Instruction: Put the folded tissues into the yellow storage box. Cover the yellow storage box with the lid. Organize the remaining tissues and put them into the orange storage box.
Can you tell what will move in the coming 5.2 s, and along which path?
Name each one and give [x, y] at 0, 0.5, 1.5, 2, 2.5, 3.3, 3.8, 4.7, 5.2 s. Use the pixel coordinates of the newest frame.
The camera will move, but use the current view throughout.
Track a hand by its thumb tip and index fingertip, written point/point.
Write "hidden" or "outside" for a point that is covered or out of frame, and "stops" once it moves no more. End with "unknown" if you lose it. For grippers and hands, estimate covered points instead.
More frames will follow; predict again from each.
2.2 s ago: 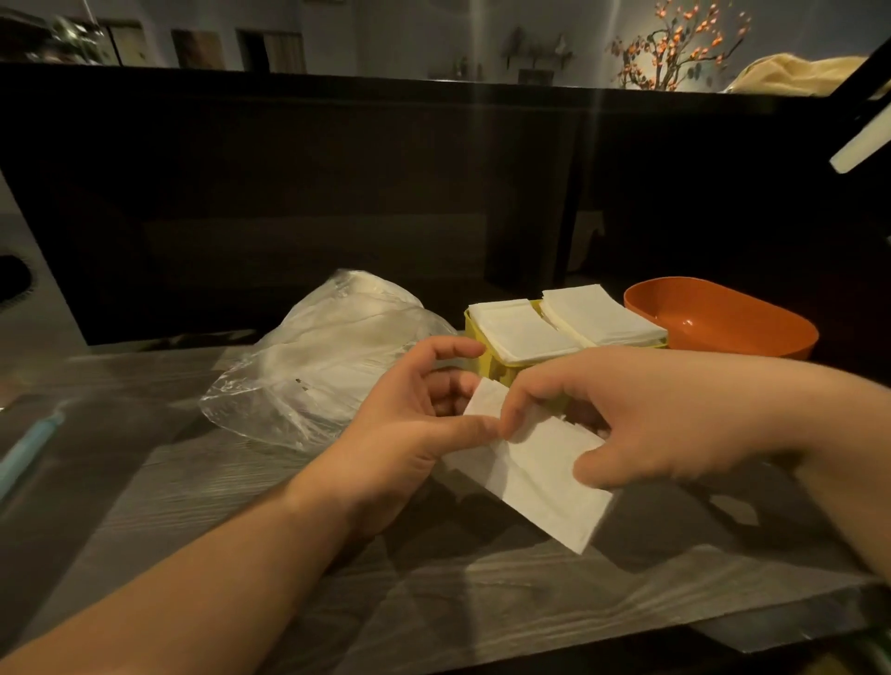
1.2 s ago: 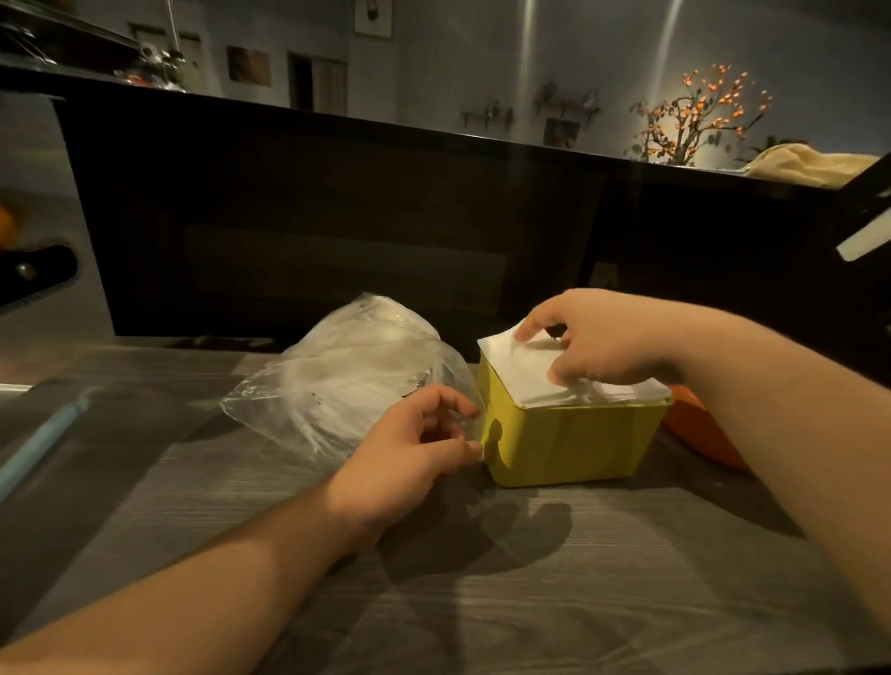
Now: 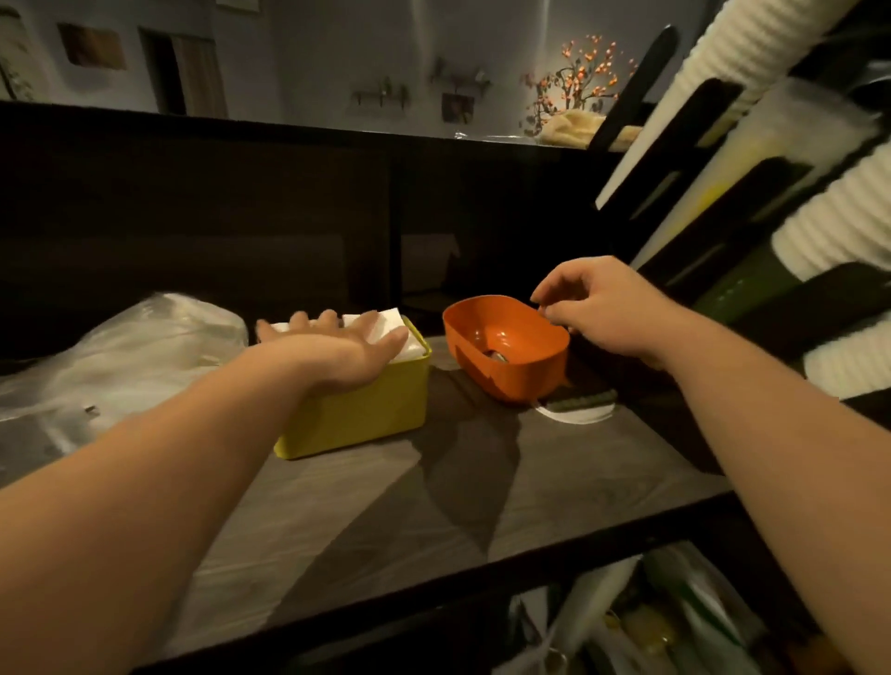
green slotted lid: [578, 398] [561, 404] [602, 341] [366, 301] [324, 352] [312, 376] [310, 379] [329, 372] [378, 350]
yellow storage box: [351, 399] [351, 399] [351, 399] [351, 399] [351, 399] [351, 399] [351, 399] [336, 434] [383, 406]
orange storage box: [505, 347] [505, 347] [505, 347] [505, 347] [505, 347] [505, 347] [505, 347] [461, 353] [495, 289]
left hand: [404, 323]/[370, 305] [410, 345]/[382, 317] [389, 370]/[353, 325] [193, 221]/[182, 217] [293, 406]/[284, 295] [297, 375]/[284, 338] [301, 387]/[290, 338] [315, 380]/[301, 331] [393, 382]/[369, 325]
right hand: [540, 306]/[527, 298] [549, 418]/[553, 385] [637, 334]/[645, 322] [428, 261]/[405, 263] [373, 307]/[361, 312] [296, 366]/[309, 326] [301, 375]/[308, 328] [412, 328]/[405, 305] [487, 327]/[479, 307]

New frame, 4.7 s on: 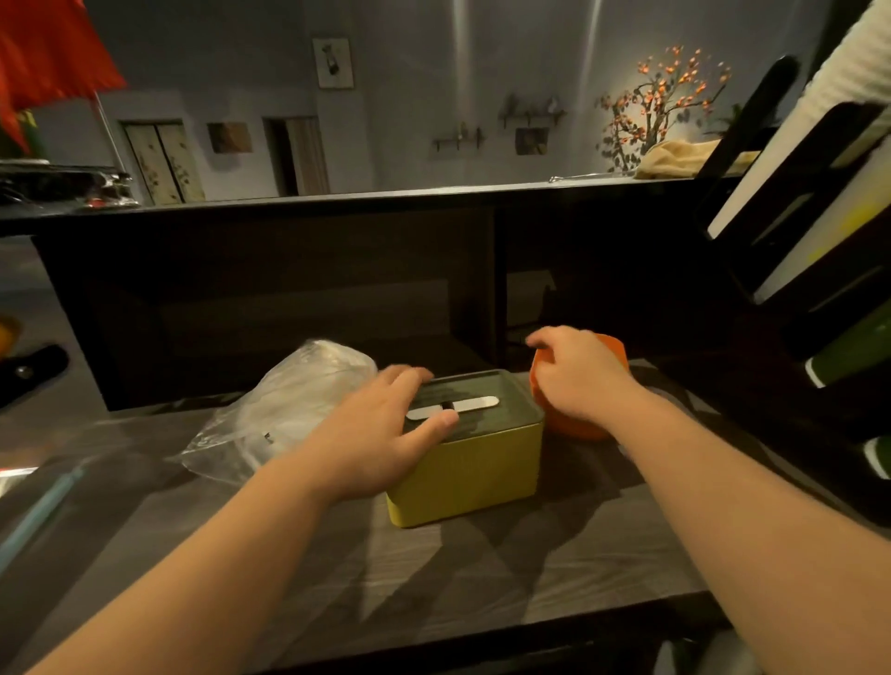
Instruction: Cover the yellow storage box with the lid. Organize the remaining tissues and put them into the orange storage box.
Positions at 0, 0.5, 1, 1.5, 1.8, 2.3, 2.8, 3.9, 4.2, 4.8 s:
green slotted lid: [457, 406] [492, 384] [512, 335] [525, 336] stops
yellow storage box: [466, 463] [501, 438] [528, 376] [524, 362] stops
orange storage box: [578, 387] [609, 324] [579, 311] [442, 430] [429, 417] [460, 406] stops
small stack of folded white tissues: hidden hidden [325, 438] [325, 438] [325, 438] [326, 426] [330, 424] [313, 417] [337, 430] [401, 474]
left hand: [458, 415]/[435, 371] [517, 415]/[487, 362] [512, 384]/[496, 356] [321, 445]/[328, 436] [335, 454]/[339, 394] [340, 448]/[343, 410] [354, 440]/[339, 398] [289, 394]/[319, 382] [326, 434]/[334, 382] [384, 495]/[402, 432]
right hand: [531, 365]/[521, 343] [603, 361]/[593, 343] [570, 363]/[569, 344] [448, 465]/[443, 455] [414, 448]/[427, 406] [330, 443]/[328, 437] [343, 444]/[334, 451] [340, 422]/[346, 401] [358, 429]/[359, 400] [433, 482]/[427, 436]

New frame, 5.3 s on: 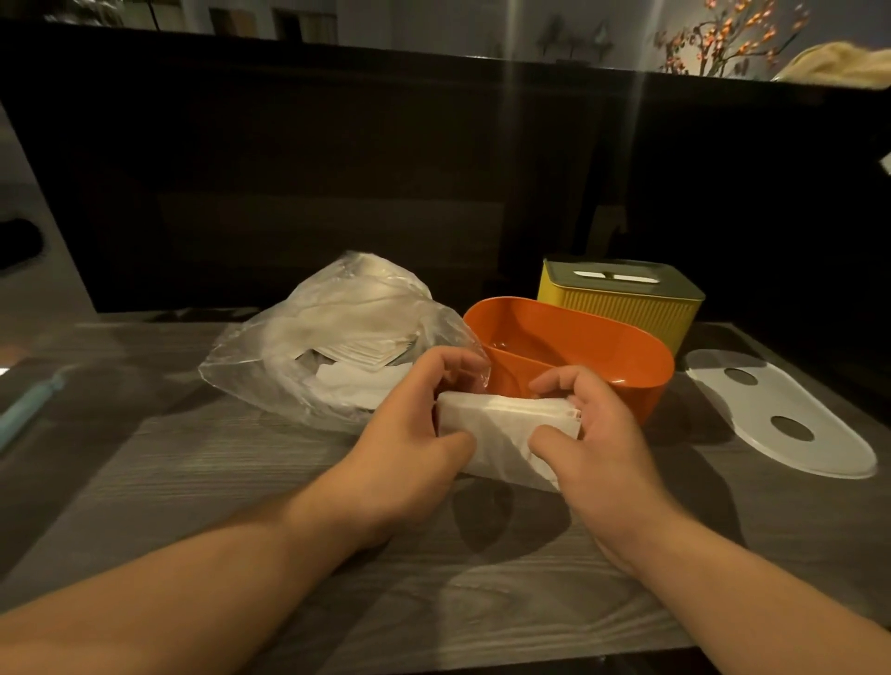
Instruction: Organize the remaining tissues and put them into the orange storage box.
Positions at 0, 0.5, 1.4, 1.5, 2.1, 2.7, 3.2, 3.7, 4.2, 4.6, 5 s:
orange storage box: [569, 356] [569, 356] [569, 356] [569, 356] [625, 402] [622, 398] [622, 400] [624, 401] [626, 402] [610, 391] [610, 391]
small stack of folded white tissues: [507, 438] [509, 440] [601, 431] [620, 405] [603, 328] [566, 396] [555, 394] [535, 382] [536, 388] [561, 393] [561, 393]
left hand: [470, 447]/[495, 368] [477, 447]/[494, 374] [537, 365]/[544, 288] [514, 327]/[534, 274] [537, 371]/[534, 333] [541, 408]/[514, 377] [547, 406]/[523, 373] [549, 405]/[530, 366] [553, 405]/[532, 369] [376, 340]/[383, 365] [334, 367]/[355, 313]
right hand: [519, 436]/[525, 389] [515, 428]/[517, 402] [617, 443]/[563, 388] [629, 433]/[582, 366] [614, 359]/[587, 288] [598, 414]/[558, 381] [583, 419]/[563, 402] [522, 392]/[523, 384] [536, 401]/[535, 374] [487, 286]/[501, 286] [387, 375]/[374, 320]

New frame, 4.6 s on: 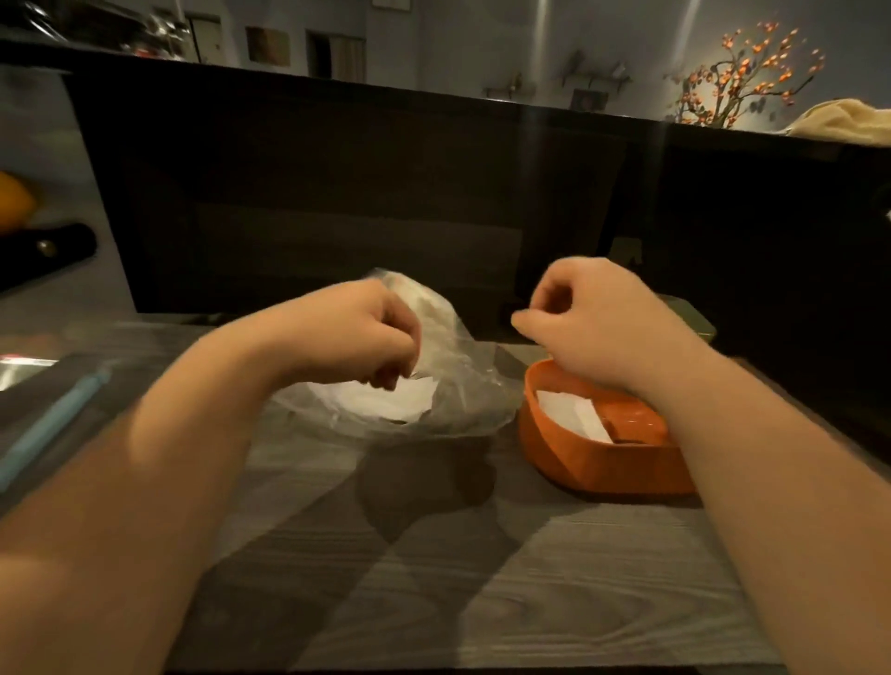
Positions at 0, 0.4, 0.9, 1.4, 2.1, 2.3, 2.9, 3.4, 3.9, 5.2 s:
thin bunch of folded white tissues: [390, 398] [390, 398] [378, 398] [394, 405] [437, 303] [419, 284] [391, 358] [386, 376] [387, 371] [390, 388]
left hand: [405, 357]/[411, 381] [358, 378]/[381, 329] [351, 409]/[375, 357] [372, 393]/[378, 402] [343, 268]/[399, 327] [360, 264]/[434, 319] [380, 290]/[442, 315] [390, 372]/[451, 337] [400, 313]/[443, 342] [414, 346]/[438, 358]
right hand: [510, 313]/[523, 315] [408, 389]/[399, 337] [376, 409]/[388, 366] [391, 436]/[386, 378] [458, 294]/[455, 285] [436, 314]/[430, 289] [415, 333]/[420, 311] [416, 329]/[417, 322] [434, 327]/[433, 309] [432, 307]/[428, 306]

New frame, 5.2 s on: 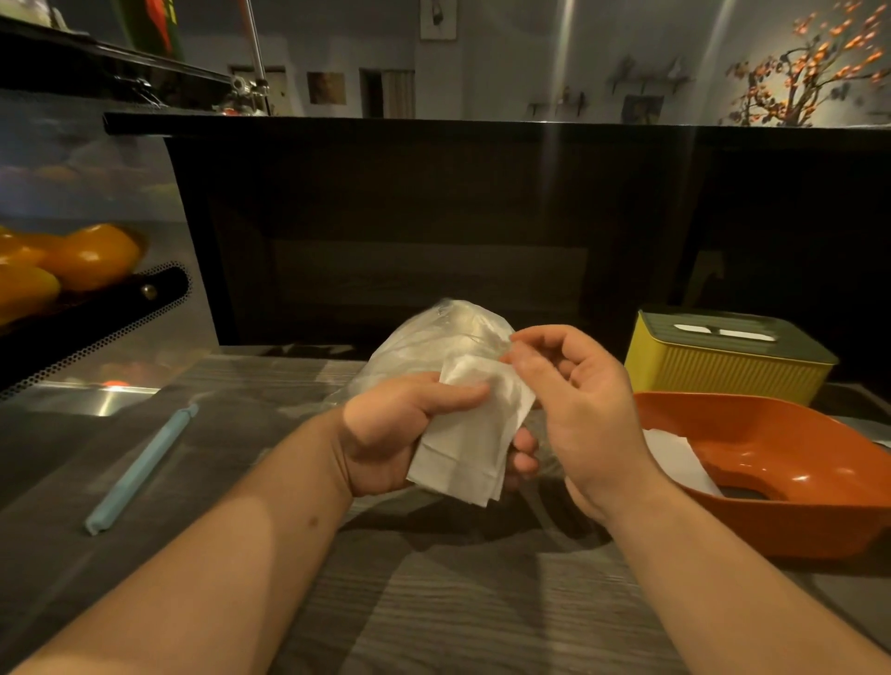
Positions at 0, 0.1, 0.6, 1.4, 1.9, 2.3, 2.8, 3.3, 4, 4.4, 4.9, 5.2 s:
thin bunch of folded white tissues: [471, 429] [465, 413] [465, 411] [400, 409] [404, 358] [417, 368] [408, 365] [416, 383] [397, 344] [393, 343] [466, 414] [481, 415]
thick stack of folded white tissues: hidden hidden hidden [481, 352] [468, 345] [484, 345] [473, 390] [480, 416] [482, 432] [524, 379] [518, 357] [553, 363]
clear plastic bag of tissues: [439, 373] [439, 373] [439, 373] [468, 381] [477, 362] [491, 360] [452, 377] [406, 371] stops
left hand: [497, 385]/[518, 394] [484, 357]/[523, 383] [462, 341]/[517, 368] [439, 369]/[450, 405] [411, 312]/[430, 332] [425, 321]/[446, 321] [405, 313]/[431, 336] [416, 324]/[447, 353] [376, 286]/[438, 298] [361, 286]/[427, 298] [452, 327]/[490, 351] [469, 343]/[500, 379]
right hand: [516, 344]/[510, 342] [530, 338]/[524, 345] [505, 364]/[513, 365] [493, 379]/[498, 305] [490, 346]/[480, 318] [492, 330]/[510, 334] [477, 366]/[485, 379] [493, 385]/[505, 372] [470, 414]/[472, 390] [528, 365]/[521, 314] [498, 369]/[541, 352] [539, 371]/[575, 361]

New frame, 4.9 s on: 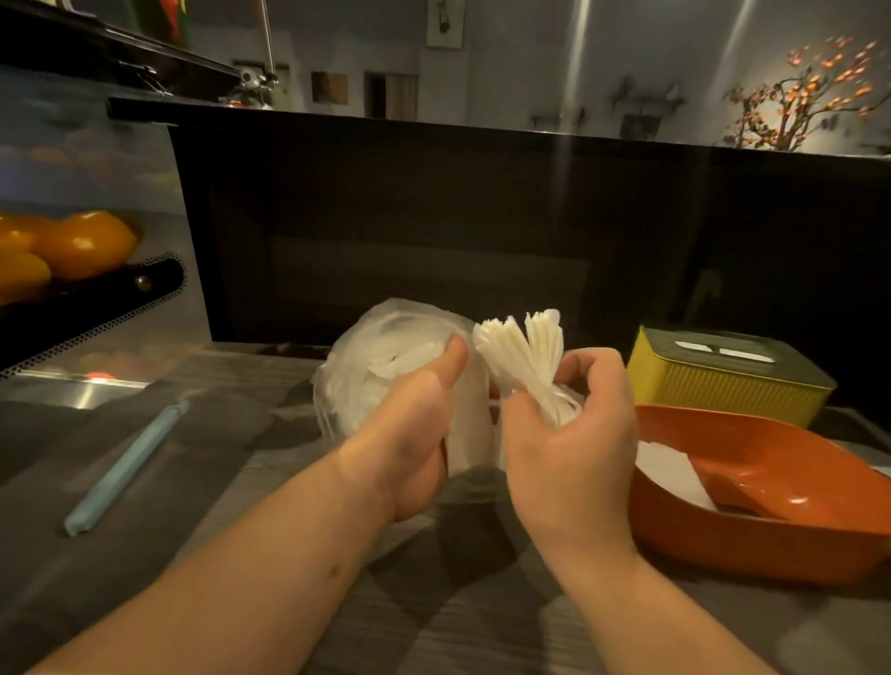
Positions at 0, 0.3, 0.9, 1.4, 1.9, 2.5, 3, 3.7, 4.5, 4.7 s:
thick stack of folded white tissues: [526, 369] [559, 376] [507, 402] [495, 382] [621, 536] [687, 644] [672, 628] [693, 635] [670, 633] [670, 621]
left hand: [458, 335]/[493, 361] [474, 352]/[503, 389] [492, 321]/[551, 362] [507, 372]/[516, 336] [588, 571]/[535, 410] outside/[644, 550] [611, 650]/[621, 520] outside/[671, 537] [680, 585]/[635, 509] [596, 522]/[610, 493]
right hand: [506, 380]/[551, 366] [544, 384]/[582, 375] [540, 358]/[506, 367] [513, 377]/[519, 358] [619, 564]/[650, 476] [691, 652]/[734, 549] [694, 639]/[710, 551] [705, 656]/[715, 543] [718, 541]/[702, 542] [720, 538]/[702, 542]

